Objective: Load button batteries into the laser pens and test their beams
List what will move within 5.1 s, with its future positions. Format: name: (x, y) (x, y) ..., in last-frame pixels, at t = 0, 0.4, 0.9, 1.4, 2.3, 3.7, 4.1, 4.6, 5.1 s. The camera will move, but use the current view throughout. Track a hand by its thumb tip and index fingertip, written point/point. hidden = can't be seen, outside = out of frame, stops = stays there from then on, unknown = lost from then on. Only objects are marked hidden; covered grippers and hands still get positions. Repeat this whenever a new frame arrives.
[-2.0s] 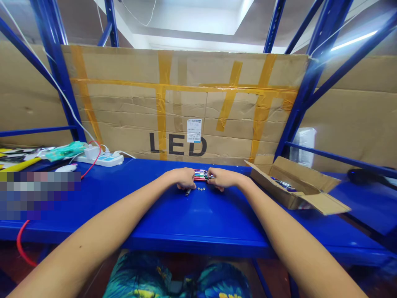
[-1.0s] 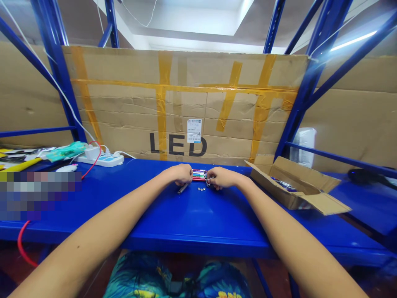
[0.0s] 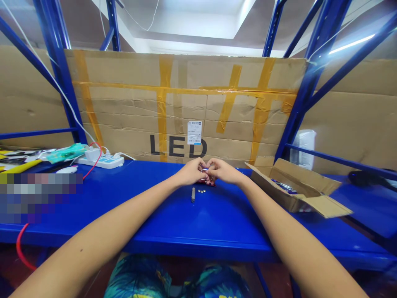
left hand: (207, 177)/(207, 168) (204, 165)/(202, 164) (206, 169)/(206, 169) (206, 166)/(205, 167) (190, 180)/(192, 182) (200, 183)/(199, 184) (199, 188)/(199, 189) stops
right hand: (204, 171)/(207, 168) (205, 164)/(208, 163) (208, 171)/(209, 172) (207, 170)/(209, 171) (213, 190)/(218, 193) (208, 189)/(211, 188) (210, 189)/(207, 191) (209, 191)/(206, 192) (208, 191)/(206, 191)

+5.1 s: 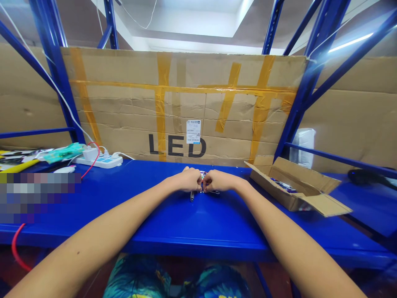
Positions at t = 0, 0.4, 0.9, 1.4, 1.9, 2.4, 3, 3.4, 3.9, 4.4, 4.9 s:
red laser pen: hidden hidden hidden hidden (204, 178) (207, 166) (206, 170) (203, 171) (200, 174) (200, 177) (203, 180)
left hand: (200, 188)/(196, 190) (196, 171)/(197, 174) (199, 180)/(195, 183) (198, 182)/(198, 182) (200, 181)/(199, 181) (205, 167)/(207, 168) (204, 171)/(204, 172) (202, 173)/(203, 174) (202, 169)/(198, 177) (200, 182)/(202, 182) (199, 185)/(204, 188)
right hand: (207, 191)/(205, 191) (214, 191)/(215, 190) (215, 193)/(220, 193) (216, 194)/(217, 194) (213, 192)/(216, 192) (207, 171)/(209, 174) (207, 173)/(209, 175) (206, 174)/(206, 175) (207, 172)/(206, 174) (211, 179)/(210, 179) (212, 181)/(211, 181)

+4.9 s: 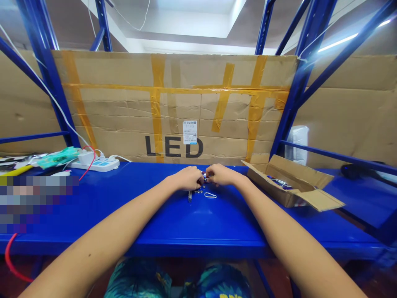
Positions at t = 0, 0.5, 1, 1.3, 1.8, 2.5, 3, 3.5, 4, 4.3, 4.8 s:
red laser pen: (200, 180) (197, 175) (202, 178) (210, 186) (206, 179) (195, 177) (197, 178) (195, 178) stops
left hand: (197, 185)/(202, 188) (195, 181)/(198, 181) (201, 181)/(206, 184) (207, 186)/(213, 192) (205, 189)/(204, 183) (195, 185)/(195, 184) (196, 182)/(199, 184) (196, 187)/(195, 186) stops
right hand: (210, 181)/(209, 181) (207, 179)/(206, 180) (213, 179)/(211, 179) (218, 180)/(213, 181) (216, 180)/(213, 180) (205, 181)/(206, 181) (205, 181)/(205, 181) (201, 183)/(202, 183) (200, 183)/(201, 183) stops

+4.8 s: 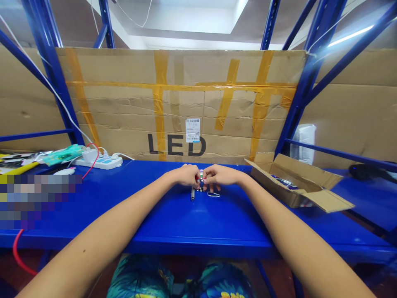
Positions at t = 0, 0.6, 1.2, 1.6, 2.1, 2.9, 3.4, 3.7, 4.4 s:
red laser pen: (197, 178) hidden hidden hidden hidden hidden (179, 187) (176, 186) (188, 194)
left hand: (198, 189)/(198, 187) (198, 189)/(199, 188) (197, 187)/(199, 187) (196, 183)/(196, 182) (193, 184)/(190, 184) (184, 181)/(180, 181) (180, 183)/(180, 183) (178, 183)/(179, 181) (190, 191)/(191, 186)
right hand: (204, 184)/(204, 184) (204, 185)/(203, 185) (205, 182)/(205, 181) (205, 181)/(205, 180) (206, 181)/(207, 180) (208, 178)/(208, 178) stops

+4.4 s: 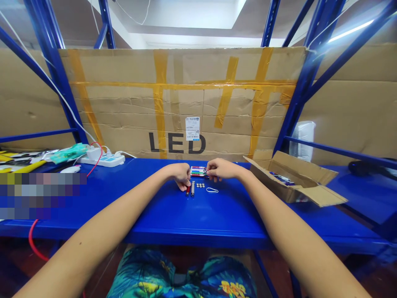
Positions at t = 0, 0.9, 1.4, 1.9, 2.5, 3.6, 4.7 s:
red laser pen: hidden hidden (198, 176) (198, 176) (206, 161) hidden hidden
left hand: (190, 187)/(190, 182) (209, 218)/(209, 222) unknown
right hand: (208, 174)/(209, 175) (208, 173)/(210, 174) (207, 174)/(209, 174) (204, 170)/(205, 171) (207, 161)/(211, 160) (209, 173)/(209, 173) (217, 186)/(215, 184)

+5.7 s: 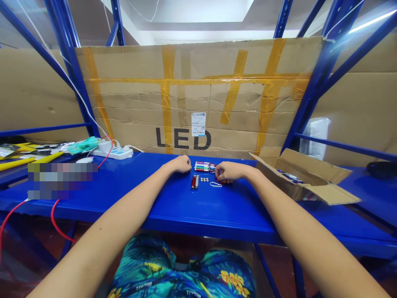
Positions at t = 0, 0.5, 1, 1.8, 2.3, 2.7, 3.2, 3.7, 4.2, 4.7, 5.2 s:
red laser pen: hidden hidden (206, 168) (208, 159) (208, 160) (204, 160) (203, 164) (204, 169) (201, 166) stops
left hand: (189, 170)/(190, 171) (190, 168)/(190, 169) (205, 171)/(204, 171) (209, 160)/(212, 160) (207, 160)/(209, 162) (205, 160)/(205, 163) (205, 167)/(207, 168) (204, 174)/(207, 175) (202, 171)/(204, 172) (203, 171)/(201, 172) (205, 173)/(201, 173)
right hand: (220, 180)/(219, 180) (220, 178)/(217, 179) (216, 173)/(210, 175) (209, 165)/(209, 165) (211, 162)/(215, 168) (211, 160)/(208, 163) (213, 166)/(213, 171) (217, 168)/(214, 172) (217, 166)/(214, 166) (212, 171)/(212, 174) (211, 173)/(209, 175)

